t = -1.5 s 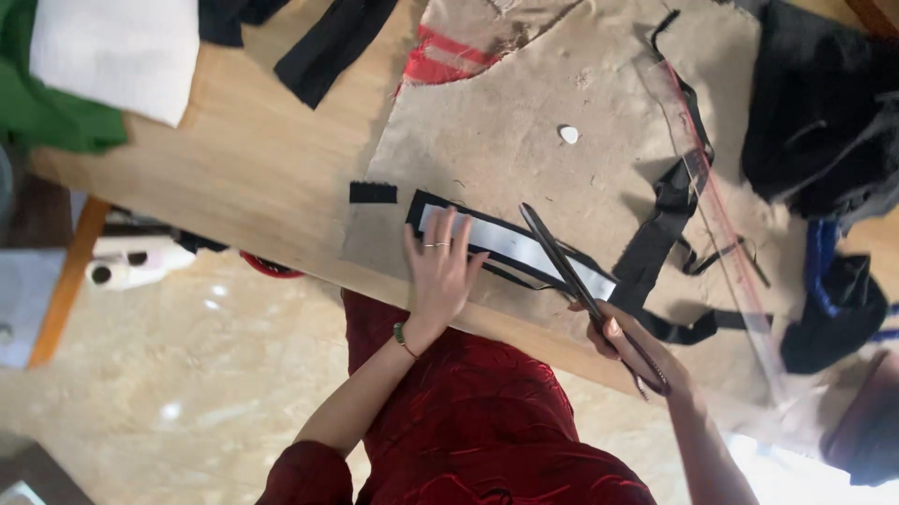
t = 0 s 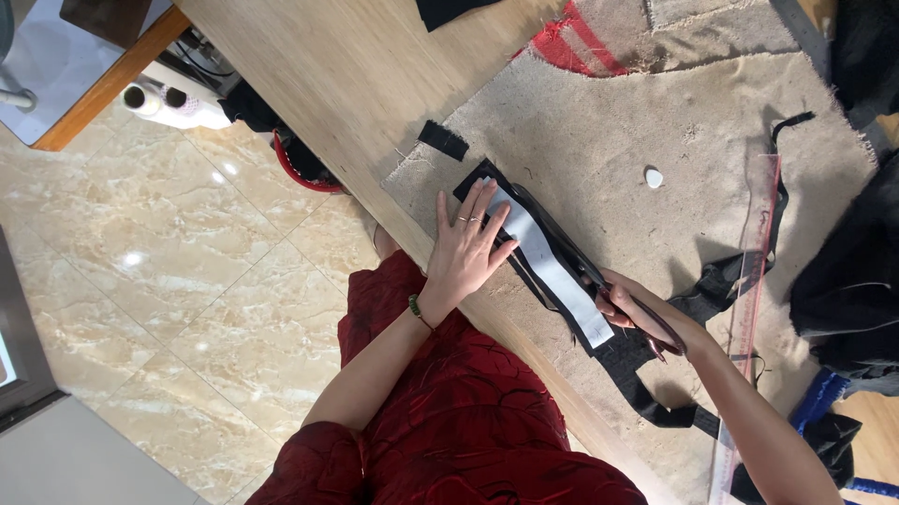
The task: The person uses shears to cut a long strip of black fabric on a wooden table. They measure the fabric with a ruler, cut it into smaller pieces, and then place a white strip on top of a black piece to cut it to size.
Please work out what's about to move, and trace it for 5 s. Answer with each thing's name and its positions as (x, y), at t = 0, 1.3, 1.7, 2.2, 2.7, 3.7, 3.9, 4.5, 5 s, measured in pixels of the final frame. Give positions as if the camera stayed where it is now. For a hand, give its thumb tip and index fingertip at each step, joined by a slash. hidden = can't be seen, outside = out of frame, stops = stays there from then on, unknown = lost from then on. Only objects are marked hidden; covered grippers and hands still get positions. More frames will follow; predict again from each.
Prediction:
large metal shears: (607, 288) (596, 285) (594, 279) (594, 281) (594, 277) (587, 265) (581, 259) (572, 250) (653, 284)
left hand: (517, 245)/(507, 208) (516, 245)/(504, 217) (516, 245)/(503, 216) (516, 245)/(501, 216) (515, 243)/(498, 214) (517, 245)/(497, 214) (516, 245)/(496, 214) (517, 245)/(497, 214) (486, 201)/(470, 178)
right hand: (612, 285)/(578, 289) (590, 287)/(578, 281) (598, 281)/(574, 285) (588, 281)/(575, 278) (588, 278)/(576, 276) (573, 267)/(568, 268) (562, 259)/(559, 259) (554, 255)/(555, 255) (621, 323)/(657, 313)

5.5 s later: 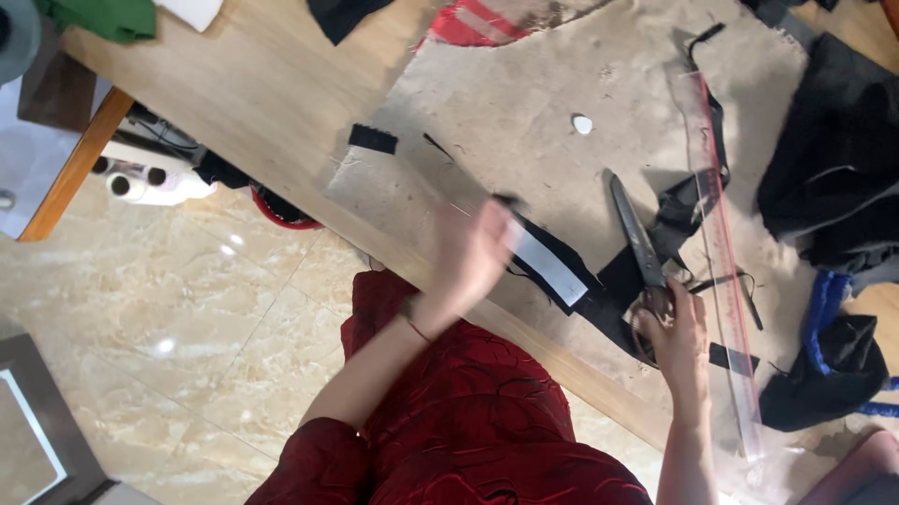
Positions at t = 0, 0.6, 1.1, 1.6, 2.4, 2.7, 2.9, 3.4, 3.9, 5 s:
large metal shears: (648, 267) (646, 268) (648, 274) (648, 274) (648, 274) (648, 274) (647, 275) (701, 312) (754, 218) (805, 174)
black fabric piece with white strip: (542, 260) (551, 267) (483, 81) outside outside stops
large black fabric offcut: (621, 281) (621, 281) (621, 281) (621, 281) (621, 281) (621, 281) (621, 281) (640, 268) (569, 282) (504, 198)
small black fabric rectangle: (374, 139) (374, 139) (374, 139) (374, 139) (438, 135) (459, 159) (465, 161) hidden hidden hidden
long thin black fabric strip: (716, 115) (716, 115) (716, 115) (716, 115) (716, 115) (716, 115) (716, 115) (716, 115) (716, 115) (721, 201)
thin black fabric trimming: (487, 251) (487, 251) (487, 251) (479, 225) (429, 161) hidden hidden hidden hidden hidden
left hand: (517, 233)/(508, 230) (539, 243)/(505, 229) (482, 78)/(479, 65) outside (416, 134)/(416, 110) (457, 171)/(455, 144) (452, 167)/(450, 163) (647, 242)/(663, 212) (551, 234)/(540, 229) (499, 192)/(502, 169)
right hand: (639, 315)/(671, 279) (635, 312)/(668, 287) (548, 312)/(587, 294) (483, 242)/(487, 243) (446, 161)/(458, 153) (571, 242)/(590, 230) (637, 327)/(673, 306) (678, 349)/(720, 333) (730, 268)/(774, 259) (644, 237)/(637, 250)

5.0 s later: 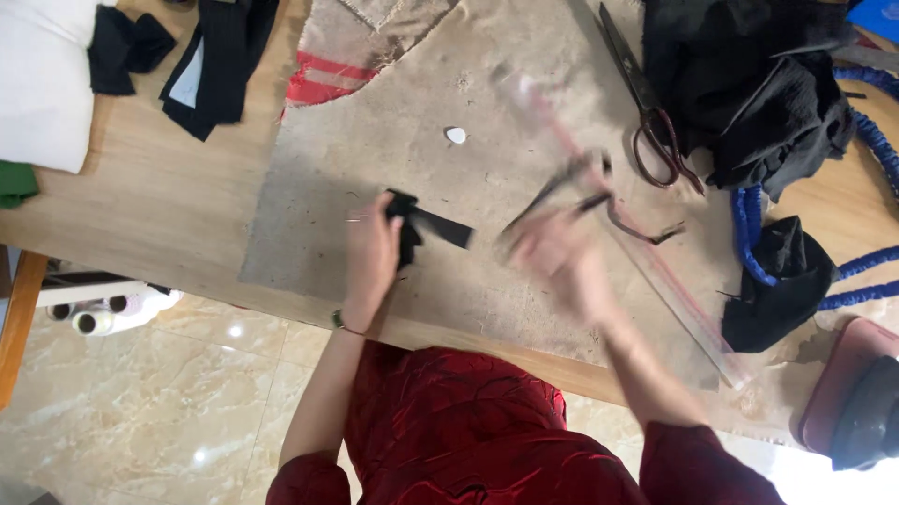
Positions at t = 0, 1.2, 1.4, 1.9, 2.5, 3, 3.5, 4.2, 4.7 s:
large black fabric offcut: (410, 227) (346, 288) (427, 233) (413, 243) (344, 235) (240, 221) (192, 285) (187, 301) hidden
long thin black fabric strip: (562, 180) (520, 261) hidden hidden hidden hidden hidden hidden hidden
left hand: (404, 224)/(397, 203) (378, 248)/(426, 262) (375, 266)/(378, 256) (366, 244)/(370, 234) (334, 214)/(369, 221) (231, 177)/(248, 180) (227, 298)/(215, 270) (195, 289)/(192, 288) (247, 273)/(239, 263)
right hand: (511, 234)/(511, 248) (388, 261)/(394, 253) (480, 221)/(492, 221) (387, 266)/(399, 237) (339, 230)/(343, 223) (240, 291)/(231, 261) (238, 296)/(224, 288) (245, 292)/(229, 259) (279, 318)/(254, 274)

